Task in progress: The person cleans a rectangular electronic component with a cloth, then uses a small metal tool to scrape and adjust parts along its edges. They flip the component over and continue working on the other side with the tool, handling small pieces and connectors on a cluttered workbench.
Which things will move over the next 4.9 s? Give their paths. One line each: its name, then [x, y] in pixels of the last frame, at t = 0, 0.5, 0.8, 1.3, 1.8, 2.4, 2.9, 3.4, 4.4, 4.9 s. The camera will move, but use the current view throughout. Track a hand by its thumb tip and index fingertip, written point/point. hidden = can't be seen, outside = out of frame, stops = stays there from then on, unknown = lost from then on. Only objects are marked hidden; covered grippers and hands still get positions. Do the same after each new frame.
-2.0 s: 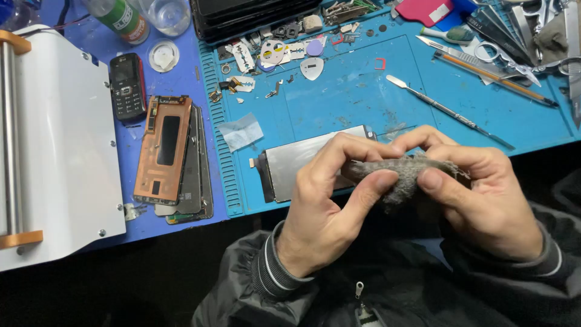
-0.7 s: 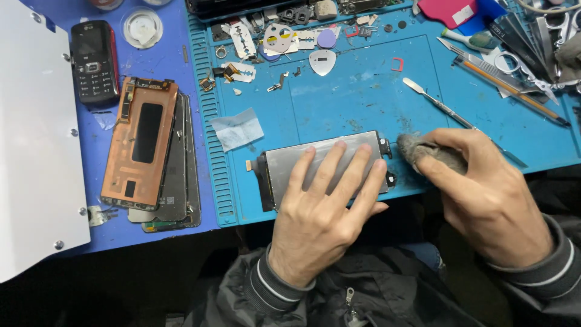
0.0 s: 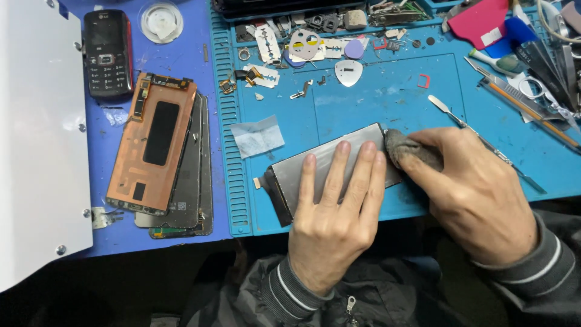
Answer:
gray cleaning cloth: [411, 152] [396, 138] [396, 136] [398, 136] [406, 138] [400, 142] [404, 139] [400, 144] [401, 142] [403, 150]
phone display panel with silver back: [330, 171] [330, 171] [331, 172] [332, 170] [333, 171] [335, 172] [336, 171] [337, 173] [348, 184] [344, 185]
left hand: [371, 187]/[382, 157] [372, 187]/[381, 156] [372, 185]/[382, 156] [371, 183]/[383, 156] [371, 185]/[384, 156] [370, 186]/[385, 156] [375, 185]/[387, 155] [373, 190]/[386, 159] [383, 203]/[400, 163] [387, 198]/[398, 163]
right hand: [422, 162]/[403, 145] [409, 147]/[398, 143] [412, 151]/[387, 135] [431, 147]/[396, 145] [435, 151]/[406, 147] [425, 157]/[404, 154] [424, 156]/[409, 155] [431, 164]/[398, 160] [409, 171]/[399, 164] [414, 180]/[407, 174]

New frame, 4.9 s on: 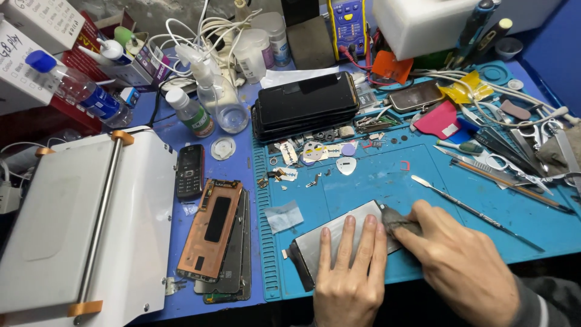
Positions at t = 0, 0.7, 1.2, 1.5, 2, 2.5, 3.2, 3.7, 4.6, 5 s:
gray cleaning cloth: [399, 222] [409, 237] [417, 245] [419, 248] [454, 272] [419, 257] [429, 268] [429, 264] [454, 283] [501, 145]
phone display panel with silver back: [343, 243] [345, 239] [349, 240] [349, 239] [355, 242] [356, 242] [352, 245] stops
left hand: [376, 251]/[383, 226] [379, 252]/[384, 225] [378, 250]/[383, 225] [377, 249]/[384, 226] [382, 250]/[393, 235] [381, 252]/[392, 235] [377, 253]/[390, 237] [376, 251]/[388, 236] stops
right hand: [413, 246]/[407, 242] [418, 258]/[418, 255] [435, 256]/[419, 254] [429, 251]/[424, 256] [481, 284]/[441, 272] [428, 255]/[426, 267] [455, 276]/[433, 278] [449, 278]/[431, 274] [501, 315]/[443, 287] [517, 166]/[501, 146]

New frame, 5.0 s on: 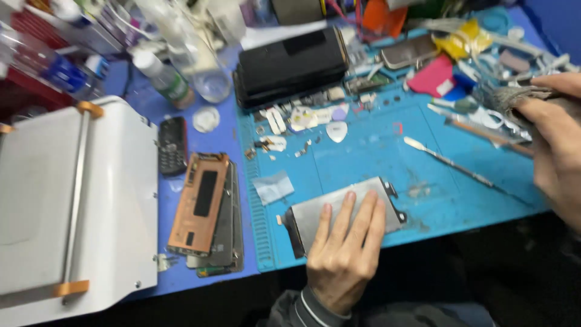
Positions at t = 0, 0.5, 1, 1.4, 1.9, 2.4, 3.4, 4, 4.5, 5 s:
gray cleaning cloth: [513, 98] [477, 125] stops
phone display panel with silver back: [343, 215] [338, 216] [349, 213] [351, 217] [363, 218] [363, 210] [351, 212] stops
double-ended metal spudger: [467, 173] [467, 169] [507, 130] [515, 127] [478, 140] [480, 145] [442, 164] [435, 164] [440, 163] [430, 157]
left hand: [372, 222]/[382, 204] [396, 241]/[408, 215] [364, 223]/[332, 177] [375, 243]/[321, 182] [370, 239]/[352, 202] [386, 234]/[360, 190] [389, 200]/[388, 205] [388, 201]/[388, 205] stops
right hand: [530, 121]/[515, 99] [460, 170]/[462, 157] [490, 148]/[511, 135] [452, 136]/[458, 127] [458, 134]/[464, 128] [459, 141]/[470, 135] [427, 176]/[425, 180] [422, 181]/[426, 176] [426, 181]/[430, 179] [415, 179]/[425, 172]

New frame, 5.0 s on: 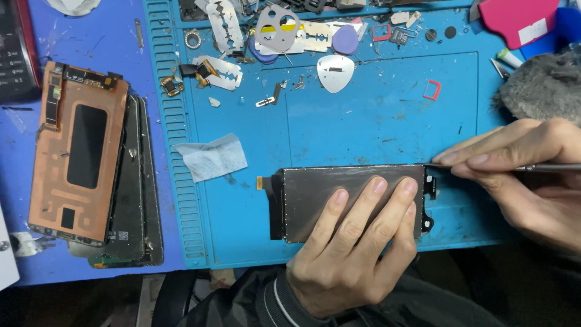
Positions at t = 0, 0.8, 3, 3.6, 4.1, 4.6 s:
phone display panel with silver back: [350, 203] [350, 203] [348, 188] [352, 194] [351, 210] [352, 212]
double-ended metal spudger: [534, 168] [519, 170] outside [568, 129] [563, 180] [540, 183]
left hand: [415, 211]/[409, 210] [416, 218]/[411, 212] [414, 209]/[419, 193] [418, 215]/[422, 202] [416, 221]/[408, 231] [415, 225]/[409, 230]
right hand: [458, 166]/[482, 164] [440, 177]/[451, 167] [473, 153]/[480, 138] [467, 142]/[475, 138] [454, 173]/[467, 171] [435, 179]/[460, 182]

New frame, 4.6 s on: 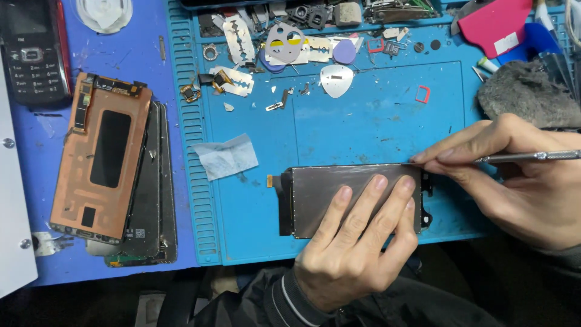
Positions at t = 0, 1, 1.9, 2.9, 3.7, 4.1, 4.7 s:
phone display panel with silver back: [352, 201] [351, 196] [352, 195] [354, 196] [354, 190] [355, 188] [364, 192]
double-ended metal spudger: [527, 157] [491, 144] [503, 147] [514, 145] [527, 153] [517, 144] [498, 141]
right hand: [429, 163]/[453, 164] [409, 153]/[417, 156] [430, 159]/[445, 157] [426, 156]/[446, 158] [437, 160]/[440, 166] [437, 157]/[433, 158] [427, 155]/[425, 162]

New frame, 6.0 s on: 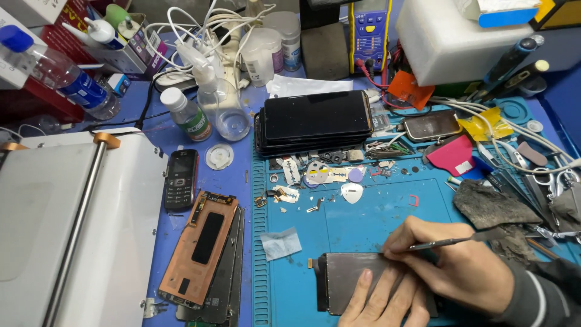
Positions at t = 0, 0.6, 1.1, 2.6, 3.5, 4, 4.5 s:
phone display panel with silver back: [376, 283] [377, 293] [379, 295] [362, 302] stops
double-ended metal spudger: [443, 243] [459, 250] [477, 259] [463, 262] [440, 257] [446, 255] [455, 256]
left hand: [417, 299]/[421, 287] [423, 312]/[424, 294] outside/[423, 325] [398, 307]/[398, 307] stops
right hand: [400, 253]/[401, 256] [421, 261]/[417, 262] [423, 268]/[418, 268] [418, 270]/[430, 269] [399, 270]/[408, 270] [408, 270]/[416, 269] [414, 271]/[425, 268]

